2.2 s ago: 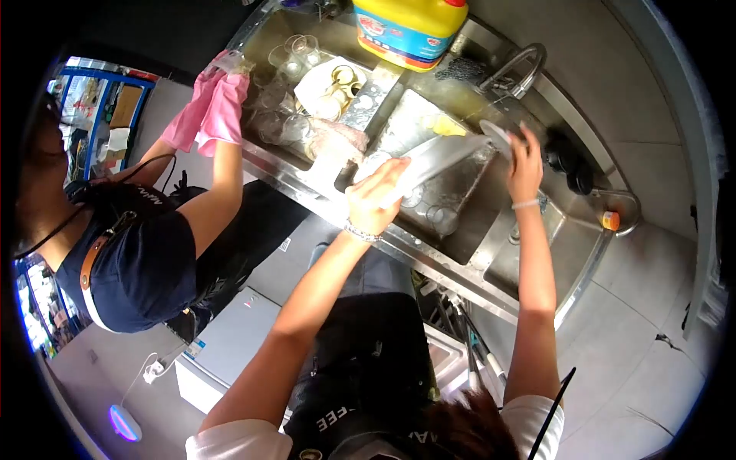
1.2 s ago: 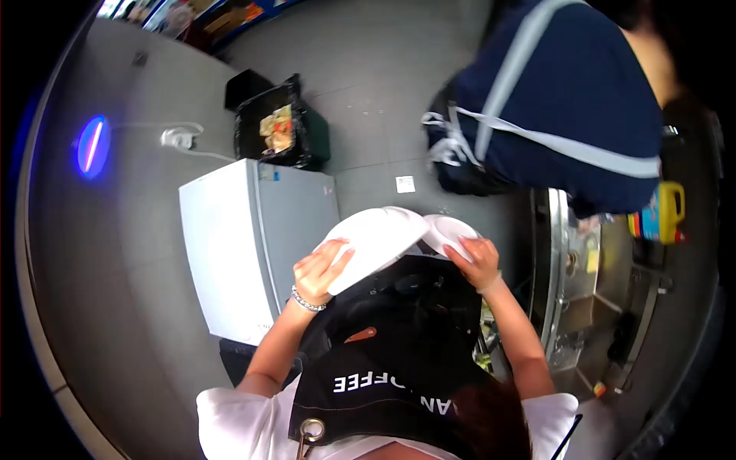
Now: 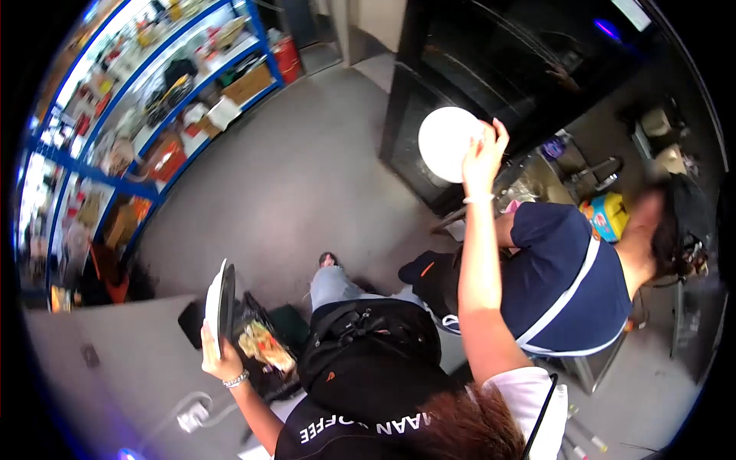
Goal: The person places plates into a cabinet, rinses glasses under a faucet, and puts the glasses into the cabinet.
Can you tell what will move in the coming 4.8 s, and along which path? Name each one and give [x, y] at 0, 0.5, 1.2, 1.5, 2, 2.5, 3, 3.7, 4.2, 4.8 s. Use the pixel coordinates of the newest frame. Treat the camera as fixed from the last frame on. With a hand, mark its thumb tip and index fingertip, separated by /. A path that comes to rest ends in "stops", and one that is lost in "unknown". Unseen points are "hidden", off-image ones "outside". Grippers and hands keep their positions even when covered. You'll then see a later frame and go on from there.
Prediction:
small white saucer: [450, 144] [530, 171] [533, 162] [514, 171] [327, 157] [273, 121] [512, 43] outside outside outside
round gray metal plate: [228, 305] [216, 167] [249, 154] [245, 156] [236, 154] [217, 193] [272, 128] [394, 24] [396, 5] [398, 7]
white square plate: [215, 305] [209, 159] [241, 145] [238, 148] [230, 145] [211, 182] [266, 120] [385, 17] outside [391, 0]
black cabinet door with glass panel: [512, 58] [512, 58] [512, 58] [463, 78] [386, 30] [246, 1] outside stops
left hand: [215, 333]/[206, 322] [195, 180]/[194, 166] [226, 163]/[226, 148] [222, 166]/[223, 151] [214, 163]/[215, 148] [198, 200]/[198, 187] [243, 136]/[245, 121] [363, 22]/[362, 12] [370, 1]/outside [373, 4]/outside
right hand: [477, 137]/[481, 123] [534, 144]/[535, 145] [542, 139]/[542, 137] [527, 146]/[529, 146] [348, 172]/[351, 166] [290, 121]/[288, 114] [547, 48]/[556, 47] outside outside outside

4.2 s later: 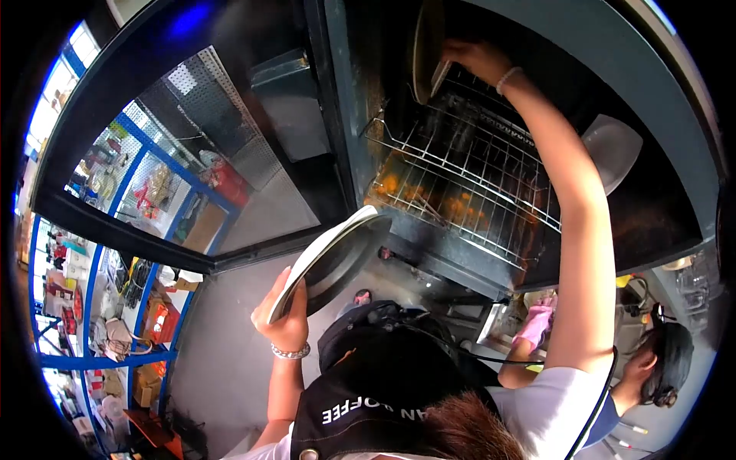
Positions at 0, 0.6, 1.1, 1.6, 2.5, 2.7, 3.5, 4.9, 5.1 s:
round gray metal plate: [339, 267] [342, 260] [347, 240] [397, 211] [503, 155] [530, 157] [607, 230] [553, 334] [553, 331]
white square plate: [320, 251] [325, 247] [322, 219] [370, 136] [491, 150] [517, 152] [553, 125] [596, 160] [597, 159]
left hand: [299, 280]/[286, 269] [306, 277]/[294, 265] [312, 259]/[298, 246] [350, 225]/[330, 195] [417, 103]/[436, 114] [475, 83]/[487, 97] [551, 87]/[536, 69] [613, 143]/[616, 146] [616, 142]/[618, 144]
right hand: [455, 55]/[438, 54] [438, 63]/[432, 57] [437, 59]/[431, 51] [440, 171]/[445, 166] [569, 136]/[563, 122] [598, 162]/[595, 148] [632, 295]/[635, 284] [565, 398]/[573, 386] [565, 396]/[573, 384]

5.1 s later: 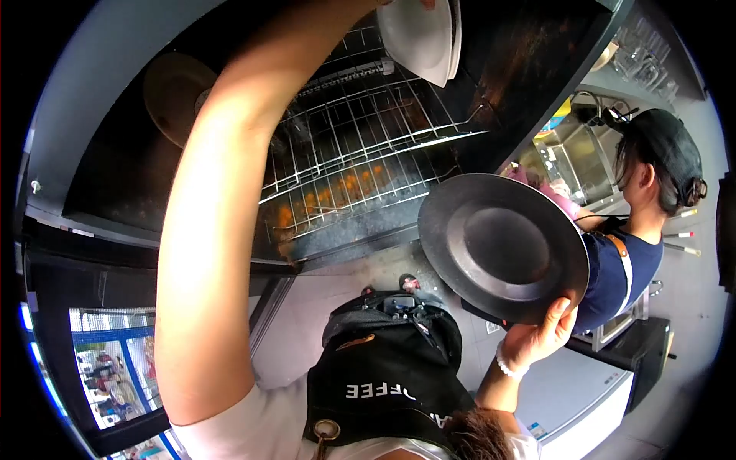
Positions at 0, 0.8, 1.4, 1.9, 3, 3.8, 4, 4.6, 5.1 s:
round gray metal plate: [503, 246] [404, 126] [204, 133] [208, 144] [189, 122] [198, 101] [188, 121] [179, 141] [179, 141]
white square plate: [416, 34] [426, 16] stops
left hand: [423, 1]/outside [258, 41]/[258, 41] [210, 65]/[204, 57] [201, 71]/[184, 61] [208, 77]/[197, 64] [203, 110]/[203, 99] [205, 191]/[187, 173] [263, 441]/[244, 443] [162, 440]/[158, 421]
right hand: [564, 305]/[568, 282] [524, 171]/[525, 140] [269, 59]/[244, 66] [252, 69]/[230, 77] [224, 58]/[203, 75] [206, 66]/[197, 66] [189, 81]/[179, 80] [197, 53]/[179, 36] [429, 428]/[360, 439]

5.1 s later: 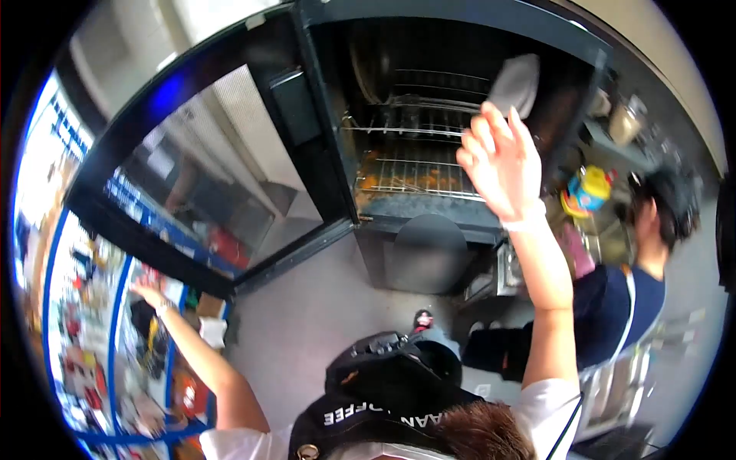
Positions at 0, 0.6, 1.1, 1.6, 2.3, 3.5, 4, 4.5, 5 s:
black cabinet door with glass panel: [213, 167] [236, 232] [423, 312] [571, 254] [691, 253] hidden hidden hidden hidden
tall clear glass: hidden hidden hidden hidden [672, 286] [601, 267] [598, 241] [612, 238] [607, 242]
metal faucet handle: hidden hidden hidden hidden [680, 252] [595, 201] [599, 206] hidden hidden
left hand: [130, 286]/[139, 274] [222, 331]/[210, 317] [443, 367]/[429, 346] [618, 299]/[615, 283] [674, 350]/[677, 347] [594, 271]/[590, 271] [594, 240]/[590, 243] [609, 235]/[607, 240] [605, 229]/[603, 235]
right hand: [514, 112]/[488, 112] [524, 435]/[509, 429] outside unknown

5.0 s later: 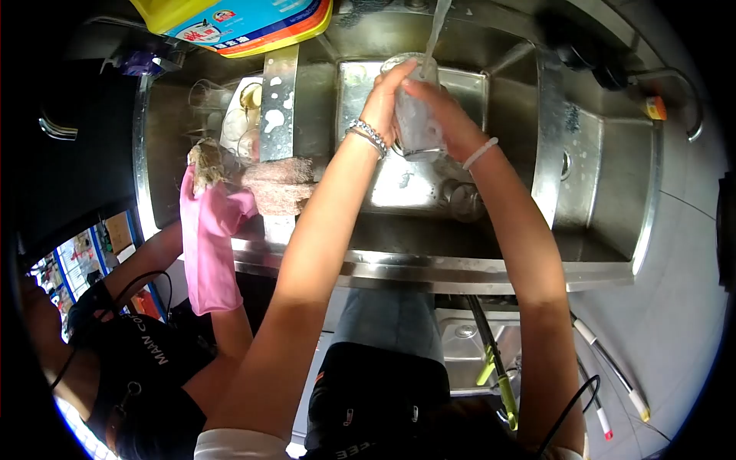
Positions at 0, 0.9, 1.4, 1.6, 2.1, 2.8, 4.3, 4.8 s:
tall clear glass: [414, 106] [409, 86] [415, 82] [437, 97] [417, 90] [428, 92] [421, 71] [421, 82]
short clear glass: [355, 168] [355, 168] [355, 168] [355, 168] [355, 168] [355, 168] [355, 168] [368, 157]
left hand: [402, 61]/[418, 75] [422, 65]/[377, 55] [446, 110]/[406, 60] [444, 121]/[440, 67] [418, 108]/[417, 59] [417, 43]/[416, 62] [365, 201]/[355, 152] [373, 174]/[362, 131]
right hand: [412, 83]/[400, 87] [446, 85]/[423, 100] [471, 95]/[470, 84] [411, 119]/[406, 111] [389, 111]/[381, 103] [445, 94]/[416, 99] [393, 100]/[424, 68] [408, 108]/[434, 76]

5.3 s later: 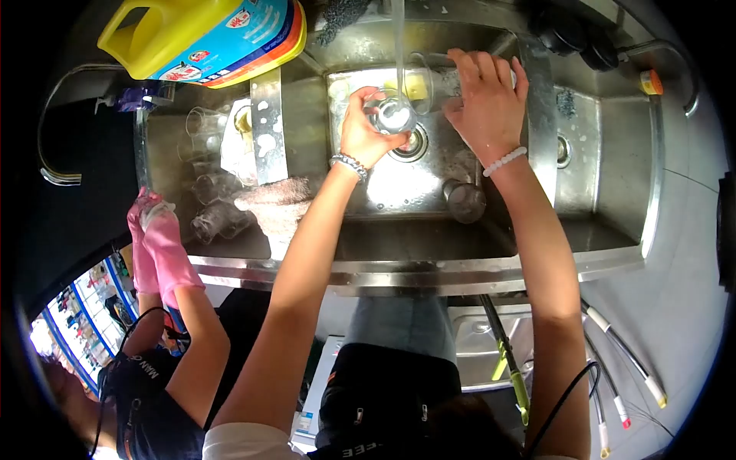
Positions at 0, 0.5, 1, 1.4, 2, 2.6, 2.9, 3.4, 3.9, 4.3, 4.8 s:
tall clear glass: [443, 83] [460, 94] [486, 89] [529, 89] [606, 153] [590, 194] [587, 184] [570, 183] [576, 187] stops
short clear glass: [391, 114] [408, 109] [408, 104] [401, 88] [411, 88] [414, 81] [408, 83] [400, 96] [406, 88] [412, 89] [413, 88]
left hand: [407, 135]/[373, 91] [425, 125]/[392, 91] [394, 76]/[419, 91] [380, 59]/[413, 73] [428, 119]/[408, 66] [433, 113]/[397, 67] [422, 100]/[379, 61] [401, 91]/[386, 71] [389, 63]/[408, 74] [410, 83]/[412, 67] [431, 109]/[384, 52]
right hand: [457, 95]/[453, 57] [478, 86]/[459, 65] [503, 95]/[500, 62] [502, 117]/[547, 84] [576, 158]/[614, 144] [558, 195]/[606, 173] [547, 189]/[601, 164] [533, 189]/[581, 162] [546, 189]/[589, 173] [544, 193]/[590, 177] [546, 197]/[609, 202]

